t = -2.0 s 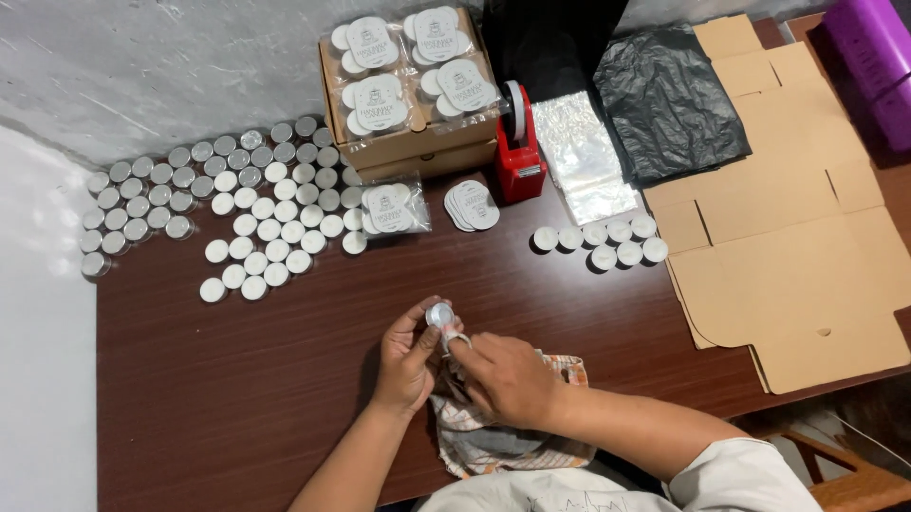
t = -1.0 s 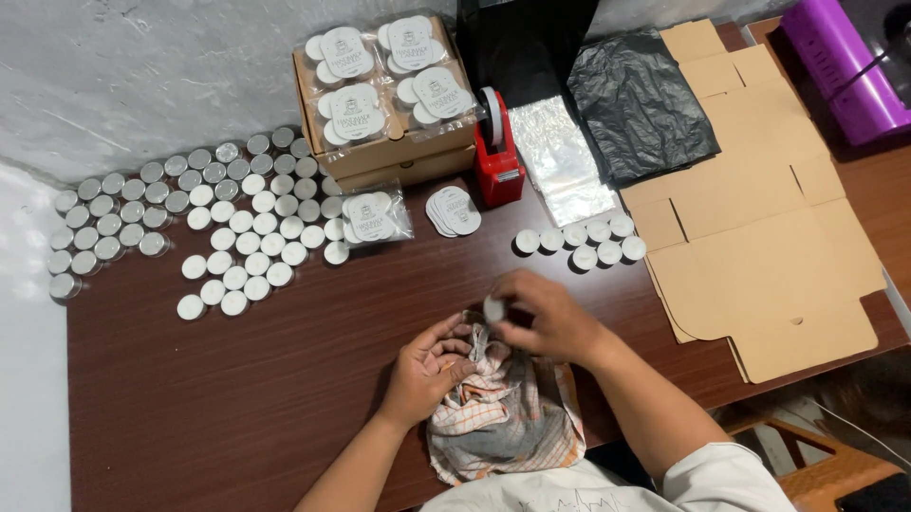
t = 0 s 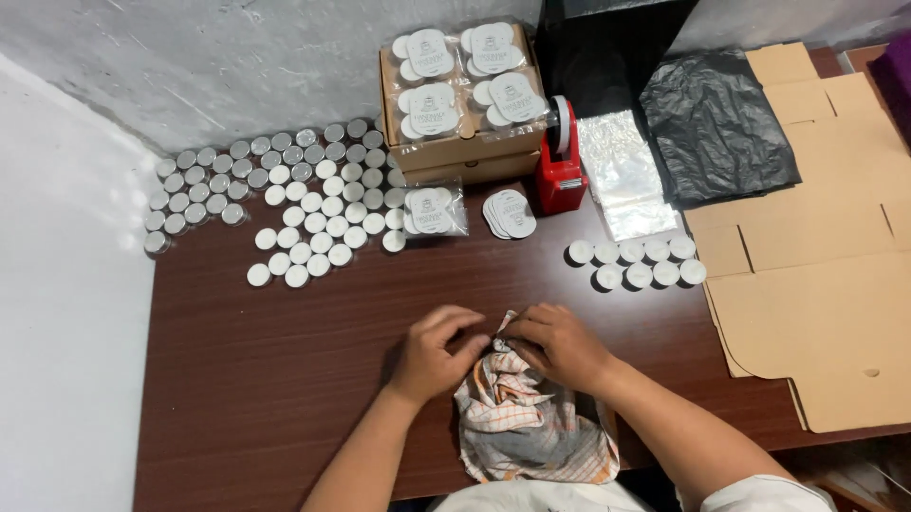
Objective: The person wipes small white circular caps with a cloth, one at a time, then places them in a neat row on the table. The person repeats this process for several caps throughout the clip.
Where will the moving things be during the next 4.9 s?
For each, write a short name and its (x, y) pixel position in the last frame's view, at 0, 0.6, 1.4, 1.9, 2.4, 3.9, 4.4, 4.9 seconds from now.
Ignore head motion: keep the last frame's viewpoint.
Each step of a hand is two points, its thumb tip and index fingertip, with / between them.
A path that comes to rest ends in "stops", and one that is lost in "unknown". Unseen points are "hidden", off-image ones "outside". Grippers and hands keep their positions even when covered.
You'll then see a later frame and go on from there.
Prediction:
orange and grey checked cloth: (530, 415) (529, 416) (534, 411) (528, 431) stops
small white round cap with metal base: (394, 240) (397, 271) (487, 336) (481, 331) (479, 331) (466, 316) (477, 323) (485, 330)
left hand: (486, 337)/(484, 319) (403, 288)/(401, 270) (479, 344)/(492, 320) (485, 333)/(491, 310) (485, 329)/(491, 311) (469, 321)/(473, 301) (488, 330)/(488, 306) (491, 334)/(491, 325)
right hand: (511, 343)/(506, 334) (520, 327)/(518, 324) (541, 302)/(546, 331) (487, 372)/(480, 310) (477, 379)/(473, 305) (474, 424)/(468, 326) (477, 412)/(477, 299) (479, 400)/(482, 292)

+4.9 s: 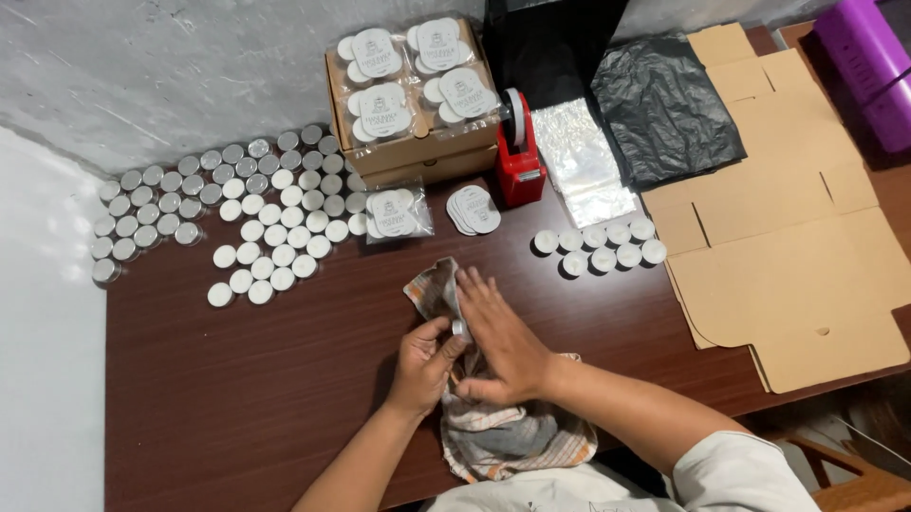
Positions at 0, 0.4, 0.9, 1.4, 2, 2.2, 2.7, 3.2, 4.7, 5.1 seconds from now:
left hand: (465, 331)/(465, 321) (449, 329)/(448, 300) (455, 332)/(458, 308) (487, 347)/(487, 327) (488, 351)/(493, 350) (484, 358)/(490, 352) (482, 346)/(487, 326) (471, 340)/(471, 311) (462, 341)/(461, 311) (459, 336)/(461, 307)
right hand: (456, 397)/(451, 290) (464, 408)/(457, 312) (467, 433)/(454, 326) (477, 421)/(470, 306) (495, 428)/(479, 309) (497, 388)/(486, 279) (491, 380)/(473, 284) (486, 406)/(472, 307) (480, 326)/(467, 311) (478, 318)/(465, 304)

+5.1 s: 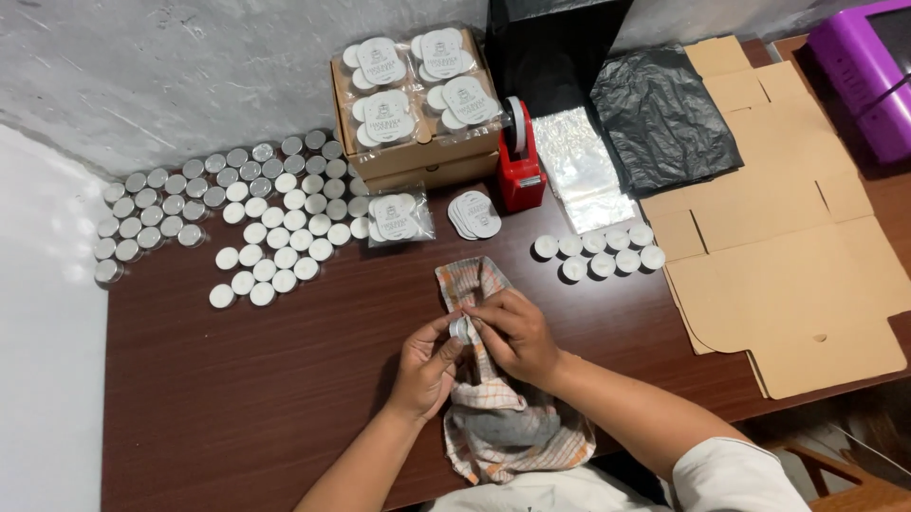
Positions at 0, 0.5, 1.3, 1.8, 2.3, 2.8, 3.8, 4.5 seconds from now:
small white round cap with metal base: (460, 329) (455, 327) (452, 324) (454, 328) (474, 337) (544, 273) (551, 268) (551, 268)
left hand: (460, 339)/(461, 310) (453, 337)/(457, 309) (450, 335)/(453, 309) (457, 337)/(452, 310) (482, 343)/(476, 317) (474, 365)/(468, 326) (475, 362)/(465, 329) (334, 304)/(313, 284)
right hand: (478, 321)/(466, 307) (477, 330)/(462, 313) (473, 353)/(454, 338) (476, 336)/(464, 308) (474, 352)/(464, 326) (540, 291)/(548, 264) (478, 341)/(471, 333) (482, 339)/(491, 339)

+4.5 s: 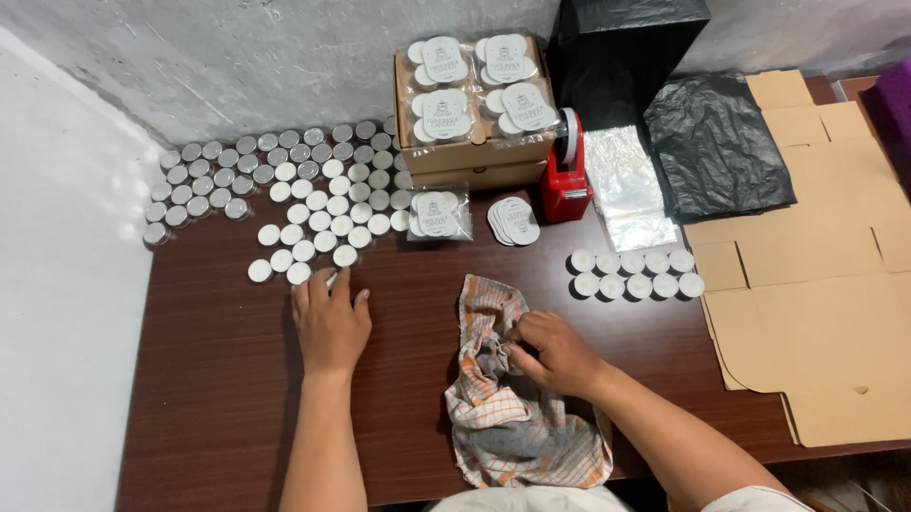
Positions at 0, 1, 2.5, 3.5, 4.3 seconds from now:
orange and grey checked cloth: (518, 410) (525, 423) (525, 422) (527, 430) (525, 434)
small white round cap with metal base: (326, 277) (495, 338) (485, 334) stops
left hand: (364, 294)/(345, 272) (491, 341)/(496, 319) (480, 335)/(485, 316) (481, 342)/(472, 320) (476, 336)/(483, 317)
right hand: (506, 347)/(515, 348) (510, 335)/(500, 324) (498, 328)/(492, 322) (491, 344)/(485, 337) (490, 350)/(479, 349)

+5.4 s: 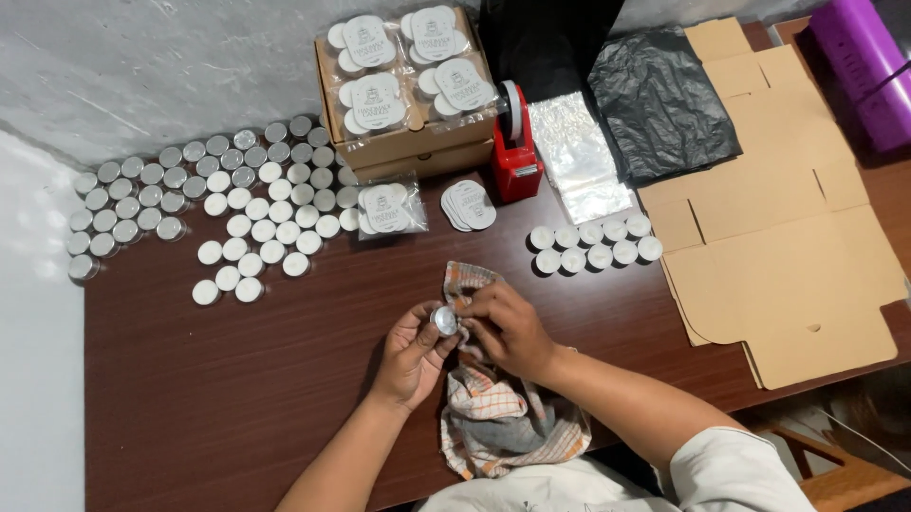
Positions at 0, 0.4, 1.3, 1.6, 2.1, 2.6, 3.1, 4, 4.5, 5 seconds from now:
small white round cap with metal base: (444, 321) (460, 331) (460, 330) (456, 330) (456, 331) (457, 326) (460, 330) (460, 336) (457, 335) (454, 328)
left hand: (437, 323)/(439, 305) (452, 333)/(455, 314) (464, 340)/(465, 321) (458, 336)/(458, 319) (471, 348)/(469, 339) (471, 348)/(468, 343) (464, 342)/(468, 323) (456, 346)/(460, 319) (454, 341)/(456, 316) (451, 335)/(450, 311)
right hand: (467, 316)/(461, 312) (467, 322)/(463, 316) (467, 322)/(469, 318) (463, 335)/(465, 329) (466, 330)/(472, 327) (471, 324)/(478, 322) (473, 326)/(468, 320) (480, 325)/(473, 317) (475, 327)/(469, 318) (474, 320)/(469, 313)

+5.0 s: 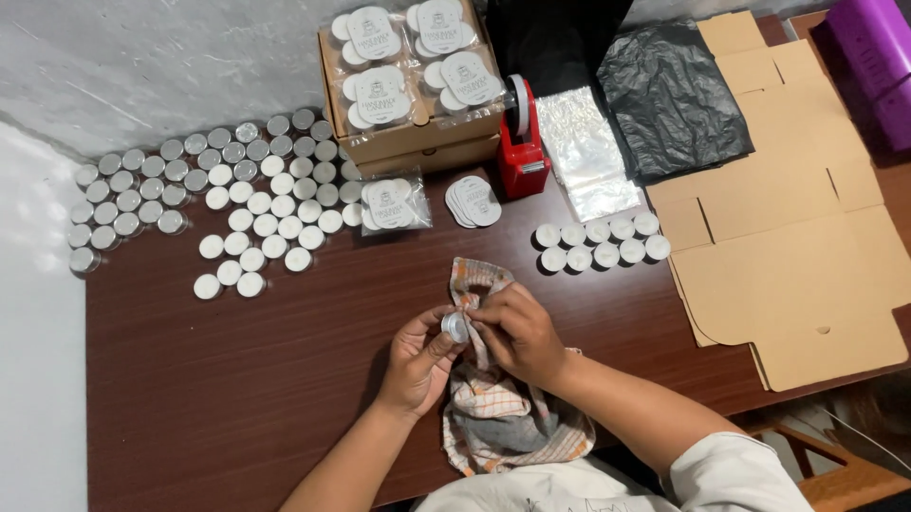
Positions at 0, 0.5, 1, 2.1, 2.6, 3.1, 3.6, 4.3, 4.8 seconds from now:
left hand: (451, 334)/(451, 309) (451, 334)/(452, 312) (452, 345)/(458, 317) (466, 346)/(458, 307) (460, 340)/(456, 306) (445, 328)/(440, 307) (444, 330)/(440, 309) (452, 334)/(447, 307) (456, 335)/(451, 308)
right hand: (475, 319)/(470, 312) (469, 332)/(468, 327) (495, 304)/(490, 303) (476, 331)/(461, 323) (477, 324)/(460, 309) (476, 326)/(457, 302) (481, 333)/(454, 301) (476, 325)/(454, 299) (480, 321)/(454, 296)

